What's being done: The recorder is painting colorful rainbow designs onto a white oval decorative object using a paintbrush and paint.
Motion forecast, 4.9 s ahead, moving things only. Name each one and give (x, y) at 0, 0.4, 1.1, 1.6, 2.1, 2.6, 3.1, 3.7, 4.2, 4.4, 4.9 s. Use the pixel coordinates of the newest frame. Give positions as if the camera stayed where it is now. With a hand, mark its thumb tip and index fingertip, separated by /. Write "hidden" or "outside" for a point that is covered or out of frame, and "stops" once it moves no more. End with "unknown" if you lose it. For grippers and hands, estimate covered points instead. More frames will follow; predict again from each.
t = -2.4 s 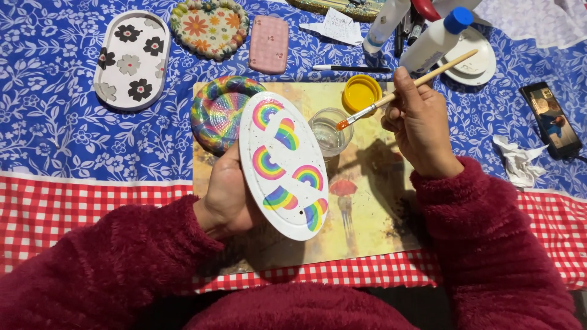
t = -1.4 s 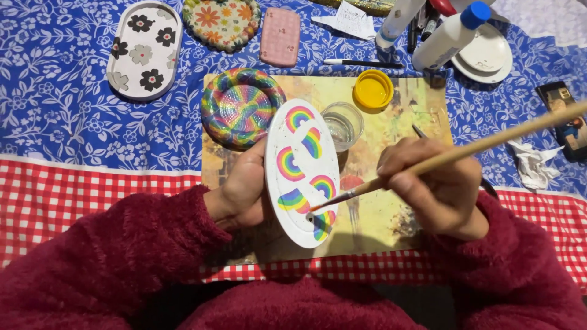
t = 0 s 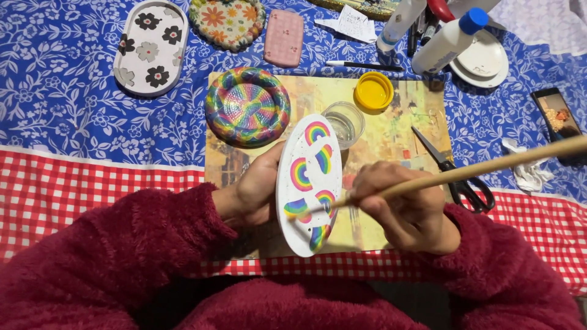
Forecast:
long wooden paintbrush: (436, 180) (431, 243) (434, 211) (435, 203) (440, 156) (446, 200) (451, 195) (447, 194) (451, 186) (451, 194) (448, 156)
left hand: (295, 141)/(329, 149) (299, 145)/(333, 152) (303, 153)/(332, 154) (303, 151)/(335, 156) (301, 151)/(333, 156) (300, 149)/(334, 155) (297, 142)/(333, 151) (296, 143)/(333, 151) (300, 141)/(343, 153) (302, 144)/(343, 152) (300, 149)/(337, 155)
right hand: (360, 207)/(359, 196) (349, 206)/(351, 196) (354, 217)/(352, 204) (355, 205)/(356, 194) (369, 183)/(365, 175) (366, 175)/(372, 167) (379, 177)/(400, 172) (377, 199)/(377, 192) (378, 192)/(389, 181) (392, 189)/(394, 182) (377, 173)/(375, 165)

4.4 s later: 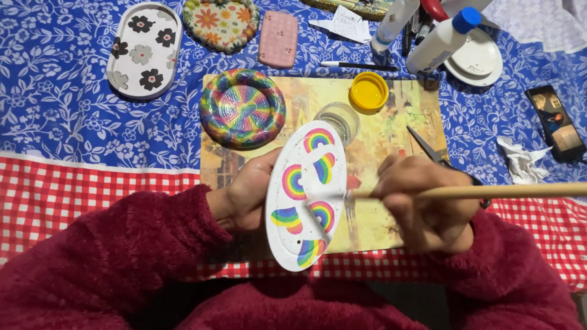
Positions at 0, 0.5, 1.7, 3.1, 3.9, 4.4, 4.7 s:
white oval tray with rainbows: (305, 195) (306, 197) (305, 198) (299, 180) (296, 170) (298, 170) (299, 173)
long wooden paintbrush: (445, 192) (442, 155) (453, 150) (450, 187) (435, 188) (430, 214) (421, 202)
left hand: (298, 144)/(338, 152) (296, 149)/(333, 155) (299, 146)/(341, 152) (284, 133)/(321, 140) (277, 126)/(315, 130) (278, 126)/(315, 130) (281, 122)/(325, 130)
right hand: (387, 189)/(389, 181) (372, 173)/(370, 165) (386, 151)/(386, 142) (386, 178)/(390, 165) (364, 199)/(361, 190) (352, 191)/(354, 181) (350, 218)/(349, 206)

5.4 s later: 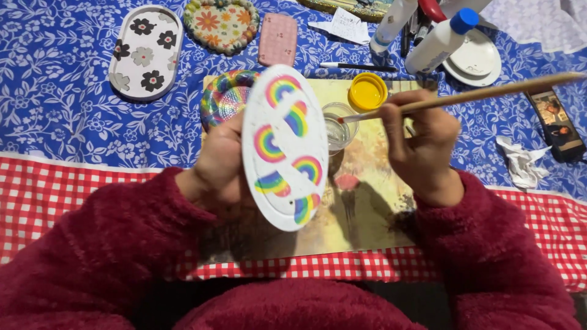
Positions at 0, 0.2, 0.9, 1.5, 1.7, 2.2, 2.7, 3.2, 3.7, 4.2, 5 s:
white oval tray with rainbows: (285, 148) (271, 132) (276, 134) (294, 131) (297, 126) (303, 113) (298, 125) (292, 124) (298, 133) (309, 146) (310, 147)
long wooden paintbrush: (459, 97) (398, 103) (445, 73) (438, 71) (443, 70) (440, 75) (429, 80) (413, 90) (467, 96) (448, 233) (460, 223)
left hand: (259, 105)/(303, 109) (236, 87)/(286, 88) (245, 99)/(288, 99) (227, 91)/(298, 97) (216, 84)/(303, 86) (190, 78)/(296, 77) (195, 86)/(294, 95) (199, 87)/(295, 94) (212, 90)/(309, 102) (230, 103)/(319, 113) (230, 106)/(318, 117)
right hand: (389, 102)/(393, 108) (355, 114)/(361, 114) (393, 88)/(392, 89) (408, 77)/(398, 90) (413, 77)/(405, 87) (419, 76)/(407, 87) (407, 84)/(403, 93) (408, 86)/(399, 95) (438, 101)/(427, 115) (365, 205)/(370, 190) (413, 190)/(391, 170)

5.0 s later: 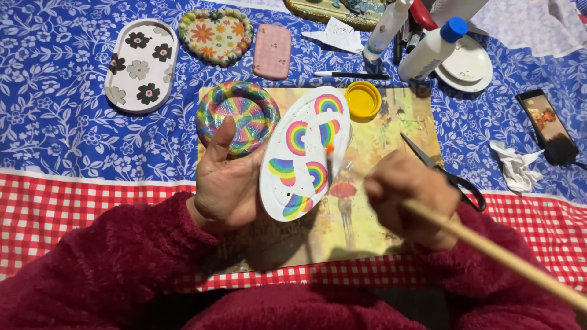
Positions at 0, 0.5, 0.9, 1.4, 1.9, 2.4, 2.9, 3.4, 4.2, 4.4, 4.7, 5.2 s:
white oval tray with rainbows: (305, 154) (303, 155) (308, 158) (309, 163) (311, 165) (311, 165) (313, 170) (310, 166) (315, 174) stops
long wooden paintbrush: (451, 227) (445, 216) (452, 204) (449, 201) (457, 186) (454, 169) (459, 152) (464, 165) (452, 230) (426, 246) (423, 239) (431, 170)
left hand: (225, 117)/(312, 125) (224, 118)/(311, 127) (229, 122)/(314, 129) (237, 124)/(317, 132) (238, 126)/(317, 139) (239, 126)/(315, 138) (243, 128)/(319, 143) (238, 124)/(315, 139) (250, 136)/(319, 145) (252, 135)/(323, 143) (258, 139)/(323, 141) (260, 138)/(325, 144)
right hand: (406, 195)/(383, 175) (371, 192)/(376, 182) (386, 179)/(389, 165) (373, 171)/(391, 166) (400, 164)/(412, 161) (393, 160)/(405, 155) (396, 143)/(404, 138) (401, 146)/(411, 141) (372, 175)/(381, 169) (343, 199)/(349, 189) (327, 219)/(333, 208) (356, 170)/(359, 163)

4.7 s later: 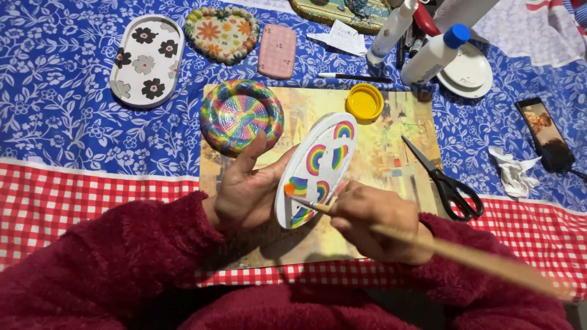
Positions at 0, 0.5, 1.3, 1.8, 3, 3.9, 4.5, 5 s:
white oval tray with rainbows: (316, 171) (319, 172) (319, 170) (318, 172) (316, 173) (316, 170) (301, 141) (296, 135)
long wooden paintbrush: (428, 243) (439, 175) (431, 202) (426, 237) (463, 134) (465, 122) (417, 103) (424, 89)
left hand: (265, 137)/(329, 142) (267, 137)/(331, 145) (257, 127)/(331, 141) (259, 126)/(333, 142) (256, 123)/(331, 142) (251, 122)/(328, 138) (212, 109)/(302, 111) (208, 106)/(294, 105)
right hand: (331, 220)/(338, 209) (363, 172)/(366, 165) (344, 201)/(346, 190) (342, 212)/(344, 197) (394, 126)/(398, 124) (430, 121)/(423, 124) (365, 117)/(368, 119) (383, 102)/(381, 105)

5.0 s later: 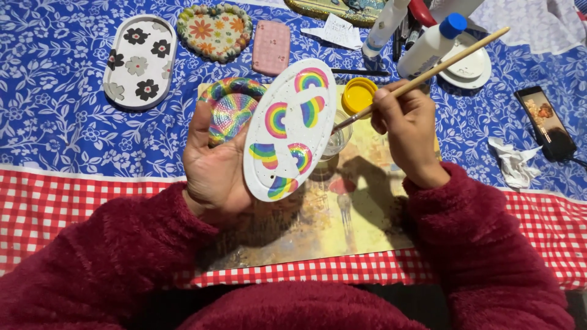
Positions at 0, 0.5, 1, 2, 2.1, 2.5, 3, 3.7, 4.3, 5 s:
white oval tray with rainbows: (290, 130) (284, 123) (283, 123) (314, 167) (313, 168) (312, 168) (311, 168) (305, 160) (303, 159) (307, 163)
long wooden paintbrush: (420, 80) (413, 83) (409, 93) (441, 191) (448, 157) (440, 178) (446, 160) (464, 121) (464, 135) (449, 144)
left hand: (198, 102)/(287, 99) (190, 99)/(283, 94) (191, 99)/(283, 93) (245, 130)/(322, 136) (245, 130)/(322, 136) (246, 129)/(322, 136) (241, 126)/(320, 136) (225, 117)/(310, 129) (224, 116)/(310, 127) (236, 121)/(315, 129)
right hand: (379, 94)/(377, 97) (394, 82)/(390, 91) (406, 87)/(399, 98) (364, 174)/(363, 161) (379, 157)/(392, 145) (363, 175)/(362, 164) (382, 142)/(386, 138) (414, 111)/(412, 110) (404, 118)/(402, 123) (384, 141)/(378, 140)

